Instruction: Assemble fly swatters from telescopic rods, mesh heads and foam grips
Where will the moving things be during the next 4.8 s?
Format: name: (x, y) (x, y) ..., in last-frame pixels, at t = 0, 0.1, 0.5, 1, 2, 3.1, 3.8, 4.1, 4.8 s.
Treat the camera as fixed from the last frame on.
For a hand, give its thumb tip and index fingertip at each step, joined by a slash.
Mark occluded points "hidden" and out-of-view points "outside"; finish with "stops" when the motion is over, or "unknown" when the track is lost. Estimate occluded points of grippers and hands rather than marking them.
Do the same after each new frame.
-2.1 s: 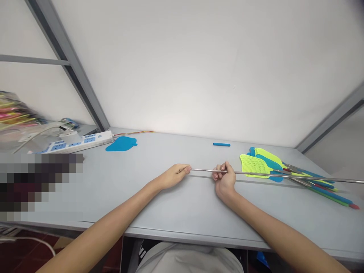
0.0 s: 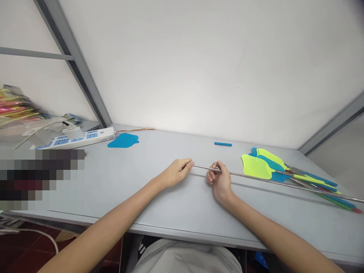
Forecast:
silver telescopic metal rod: (276, 183) (277, 183) (277, 183) (277, 182) (277, 178) (281, 179) (280, 173) (281, 173) (260, 159)
left hand: (194, 163)/(187, 171) (194, 163)/(187, 171) (194, 163)/(186, 171) (194, 163)/(187, 172) (197, 169)/(188, 178) (207, 176)/(206, 190) (204, 174)/(204, 184) (203, 171)/(198, 182) (202, 167)/(193, 177)
right hand: (220, 161)/(215, 169) (219, 161)/(214, 169) (219, 162)/(214, 169) (218, 162)/(214, 169) (222, 163)/(219, 171) (221, 166)/(217, 178) (216, 164)/(212, 173) (215, 163)/(210, 171) (228, 153)/(226, 158)

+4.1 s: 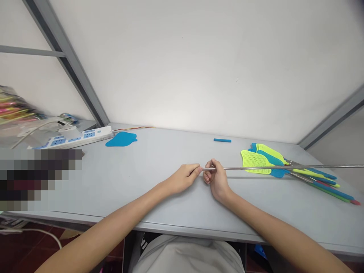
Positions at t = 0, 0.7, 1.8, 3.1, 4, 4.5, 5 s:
silver telescopic metal rod: (280, 168) (259, 154) (247, 153) (250, 155) (258, 154) (277, 151) (277, 152)
left hand: (202, 168)/(197, 179) (201, 164)/(192, 173) (202, 169)/(194, 177) (196, 172)/(191, 181) stops
right hand: (214, 159)/(209, 168) (227, 149)/(225, 154) (227, 150)/(233, 153) (237, 150)/(241, 156) (239, 149)/(241, 157) stops

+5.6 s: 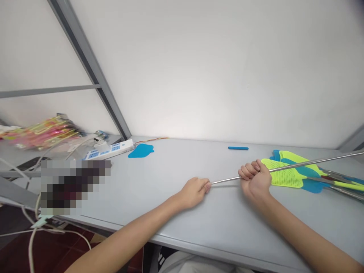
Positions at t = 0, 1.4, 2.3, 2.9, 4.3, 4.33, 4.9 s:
left hand: (210, 184)/(206, 194) (213, 185)/(209, 196) (213, 185)/(210, 196) (214, 185)/(210, 196) (218, 188)/(215, 198) (219, 188)/(216, 198) (223, 192)/(221, 201)

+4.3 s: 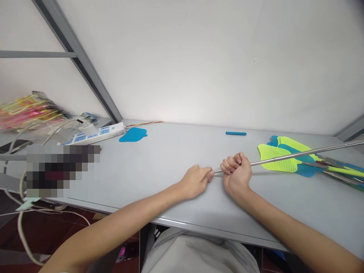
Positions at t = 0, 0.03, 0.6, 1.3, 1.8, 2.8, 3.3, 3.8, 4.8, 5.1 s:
silver telescopic metal rod: (287, 157) (287, 157) (284, 151) (265, 152) (260, 152) (258, 151) (257, 152) (261, 152) (261, 152) (255, 155)
left hand: (213, 173)/(209, 183) (213, 173)/(209, 183) (218, 176)/(215, 185) (217, 173)/(216, 180) (210, 165)/(208, 172) (209, 165)/(209, 171) (207, 168)/(202, 176) stops
right hand: (241, 153)/(240, 164) (241, 153)/(239, 164) (233, 155)/(232, 167) (228, 153)/(230, 162) (247, 146)/(253, 149) (263, 141)/(271, 145) (262, 142)/(268, 147) (262, 141)/(268, 149) (264, 138)/(267, 148) (254, 143)/(257, 153)

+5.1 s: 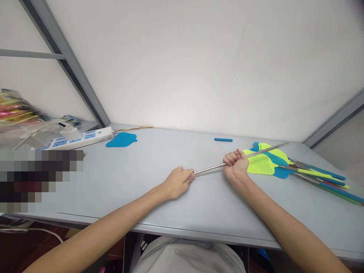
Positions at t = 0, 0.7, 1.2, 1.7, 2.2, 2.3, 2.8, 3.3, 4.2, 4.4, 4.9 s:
silver telescopic metal rod: (239, 159) (240, 160) (240, 161) (241, 163) (244, 161) (244, 161) (240, 159) (236, 155) (229, 161) stops
left hand: (194, 175)/(190, 183) (195, 175)/(189, 183) (196, 175)/(190, 184) (197, 177)/(191, 186) (200, 178)/(194, 188) (200, 179)/(195, 189) (202, 179)/(197, 189) (203, 177)/(200, 185) (201, 175)/(199, 181) (201, 174)/(199, 181) (201, 173)/(196, 181)
right hand: (238, 149)/(241, 158) (237, 151)/(239, 160) (234, 153)/(235, 162) (231, 155)/(232, 165) (230, 155)/(231, 165) (230, 155)/(231, 165) (229, 153)/(231, 162) (226, 149)/(231, 155) (233, 152)/(239, 154) (233, 152)/(240, 155) (232, 148)/(238, 152)

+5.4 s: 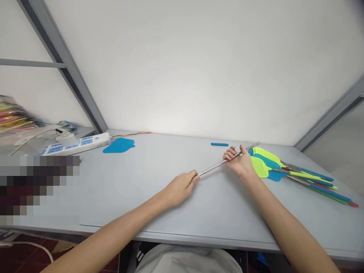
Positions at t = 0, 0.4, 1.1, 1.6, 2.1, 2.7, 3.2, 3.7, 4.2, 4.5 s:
silver telescopic metal rod: (226, 161) (228, 160) (230, 163) (228, 163) (227, 164) (229, 163) (231, 162) (231, 163) (232, 162) (237, 160)
right hand: (239, 145)/(237, 149) (245, 143)/(244, 147) (242, 145)/(246, 154) (239, 145)/(243, 155) (238, 146)/(242, 156) (240, 145)/(243, 156) (241, 145)/(244, 157) (240, 146)/(242, 158) (241, 145)/(244, 157) (242, 143)/(248, 153)

